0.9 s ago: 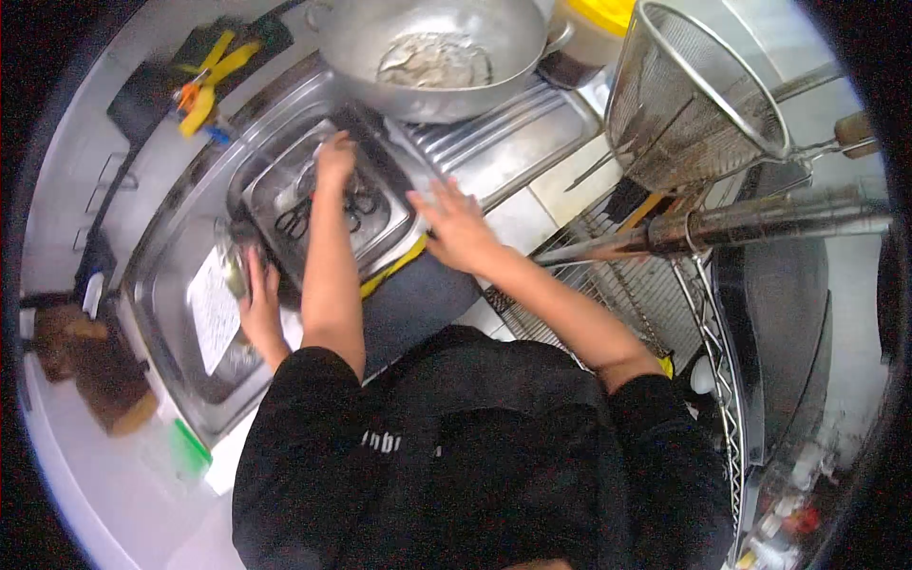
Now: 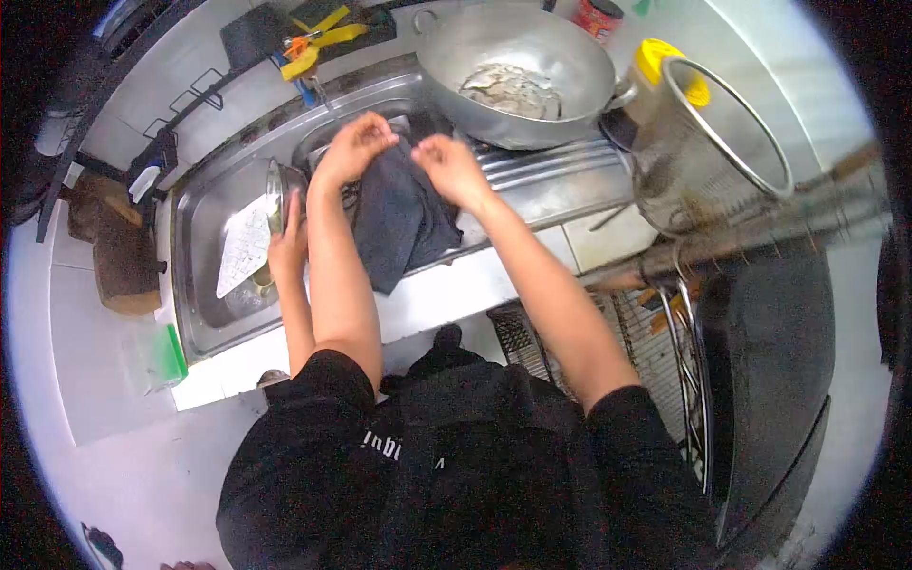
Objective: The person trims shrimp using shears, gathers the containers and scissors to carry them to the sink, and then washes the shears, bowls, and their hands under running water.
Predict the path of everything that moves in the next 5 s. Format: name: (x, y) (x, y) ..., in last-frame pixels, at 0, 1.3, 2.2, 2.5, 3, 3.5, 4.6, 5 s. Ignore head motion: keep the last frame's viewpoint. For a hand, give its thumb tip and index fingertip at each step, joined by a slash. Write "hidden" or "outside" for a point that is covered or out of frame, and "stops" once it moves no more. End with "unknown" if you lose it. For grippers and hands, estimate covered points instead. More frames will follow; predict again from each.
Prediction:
dark gray cloth: (399, 214) (336, 116) (373, 140) (378, 160) (349, 114) (338, 116) (338, 118) (359, 132)
left hand: (395, 141)/(388, 137) (333, 125)/(313, 112) (423, 140)/(414, 145) (437, 183)/(428, 178) (349, 121)/(333, 115) (367, 113)/(339, 105) (311, 109)/(329, 104) (363, 118)/(362, 120)
right hand: (413, 152)/(420, 151) (354, 84)/(338, 94) (359, 133)/(349, 137) (367, 166)/(372, 170) (343, 96)/(347, 112) (321, 83)/(320, 82) (321, 101)/(323, 98) (333, 130)/(323, 136)

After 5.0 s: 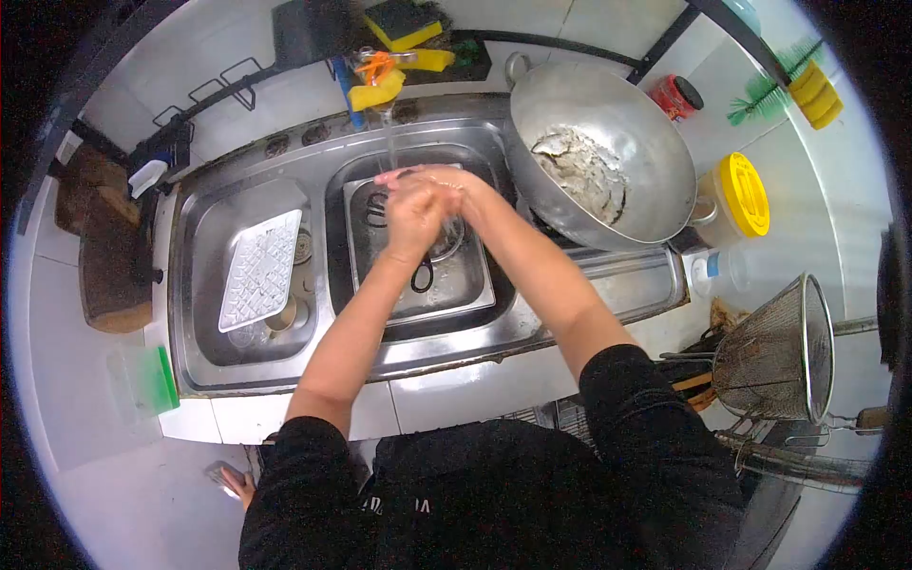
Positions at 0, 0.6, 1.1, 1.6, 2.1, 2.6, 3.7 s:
dark gray cloth: (418, 184) (442, 213) (392, 161) (414, 152) (379, 177) (445, 190) hidden
left hand: (445, 187)/(443, 189) (476, 254)/(474, 245) (376, 177)/(358, 160) (394, 153)/(382, 135) (353, 183)/(378, 184) (461, 193)/(450, 173) (251, 314)/(252, 306)
right hand: (395, 182)/(377, 181) (401, 215)/(407, 217) (404, 126)/(420, 124) (446, 122)/(448, 129) (366, 140)/(370, 139) (452, 173)/(428, 164) (443, 232)/(451, 229)

